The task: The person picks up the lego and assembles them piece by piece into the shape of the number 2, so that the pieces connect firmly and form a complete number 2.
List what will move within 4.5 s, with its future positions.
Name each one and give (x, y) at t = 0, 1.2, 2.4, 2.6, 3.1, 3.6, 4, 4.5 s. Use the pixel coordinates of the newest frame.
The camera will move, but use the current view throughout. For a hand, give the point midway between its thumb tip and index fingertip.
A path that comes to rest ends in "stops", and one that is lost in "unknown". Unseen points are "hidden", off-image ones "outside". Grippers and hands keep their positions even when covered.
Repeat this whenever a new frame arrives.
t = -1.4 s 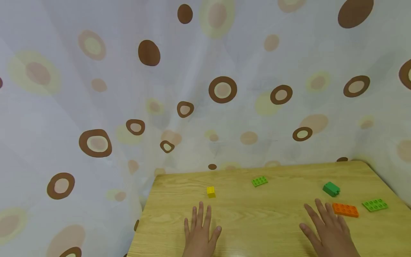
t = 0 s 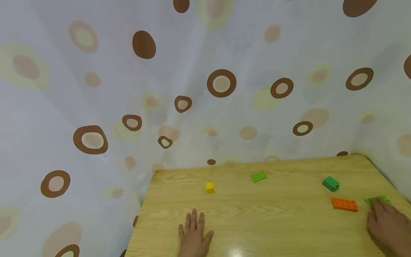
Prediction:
light green flat lego plate: (378, 201) (324, 211) (258, 211) (262, 211) stops
right hand: (370, 203) (320, 210) (259, 209) (262, 200) (272, 193) (266, 202) (266, 206) (266, 206)

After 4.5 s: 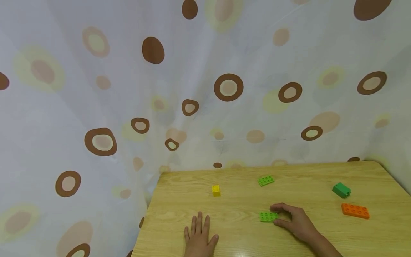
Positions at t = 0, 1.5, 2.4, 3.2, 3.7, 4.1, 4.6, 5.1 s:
small yellow lego brick: (216, 191) (216, 191) (215, 190) (217, 193) (224, 193) (248, 192) (255, 194) (262, 201)
left hand: (218, 221) (221, 181) (223, 187) (224, 190) (232, 190) (255, 189) (262, 191) (269, 197)

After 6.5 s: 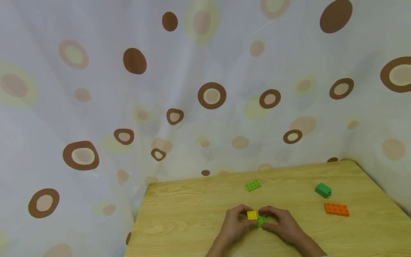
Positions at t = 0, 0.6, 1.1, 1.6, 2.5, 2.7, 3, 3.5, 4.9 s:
right hand: (262, 214) (262, 214) (262, 215) (262, 215) (262, 215) (262, 214) (262, 214) (268, 207) (329, 205)

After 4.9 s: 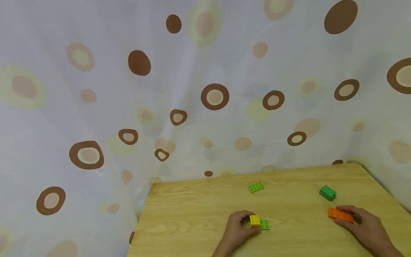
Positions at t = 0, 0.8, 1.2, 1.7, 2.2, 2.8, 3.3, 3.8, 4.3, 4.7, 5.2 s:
long orange lego brick: (341, 215) (339, 212) (319, 199) (282, 205) (264, 214) (259, 218) stops
right hand: (334, 208) (333, 205) (314, 195) (280, 203) (262, 211) (257, 215) stops

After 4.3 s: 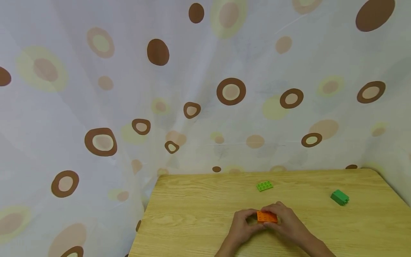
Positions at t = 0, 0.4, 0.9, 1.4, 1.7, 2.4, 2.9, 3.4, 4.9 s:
right hand: (264, 214) (264, 213) (265, 213) (264, 214) (264, 213) (265, 213) (265, 214) (264, 214) (326, 183)

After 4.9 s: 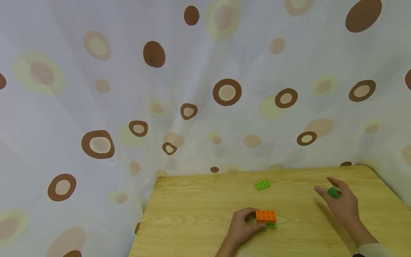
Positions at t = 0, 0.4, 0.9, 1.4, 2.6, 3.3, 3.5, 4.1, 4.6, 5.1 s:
long orange lego brick: (266, 216) (266, 216) (266, 216) (266, 216) (262, 216) (262, 216) (262, 217) (259, 223) stops
dark green lego brick: (335, 193) (335, 193) (335, 193) (302, 193) (270, 210) (269, 211) (269, 213) (267, 219) (266, 221) (266, 223)
light green flat lego plate: (263, 185) (263, 185) (263, 185) (263, 185) (263, 185) (263, 185) (263, 185) (263, 185) (263, 191) (260, 201)
right hand: (321, 180) (340, 187) (333, 189) (298, 187) (267, 206) (266, 207) (266, 197) (263, 179) (263, 189) (260, 199)

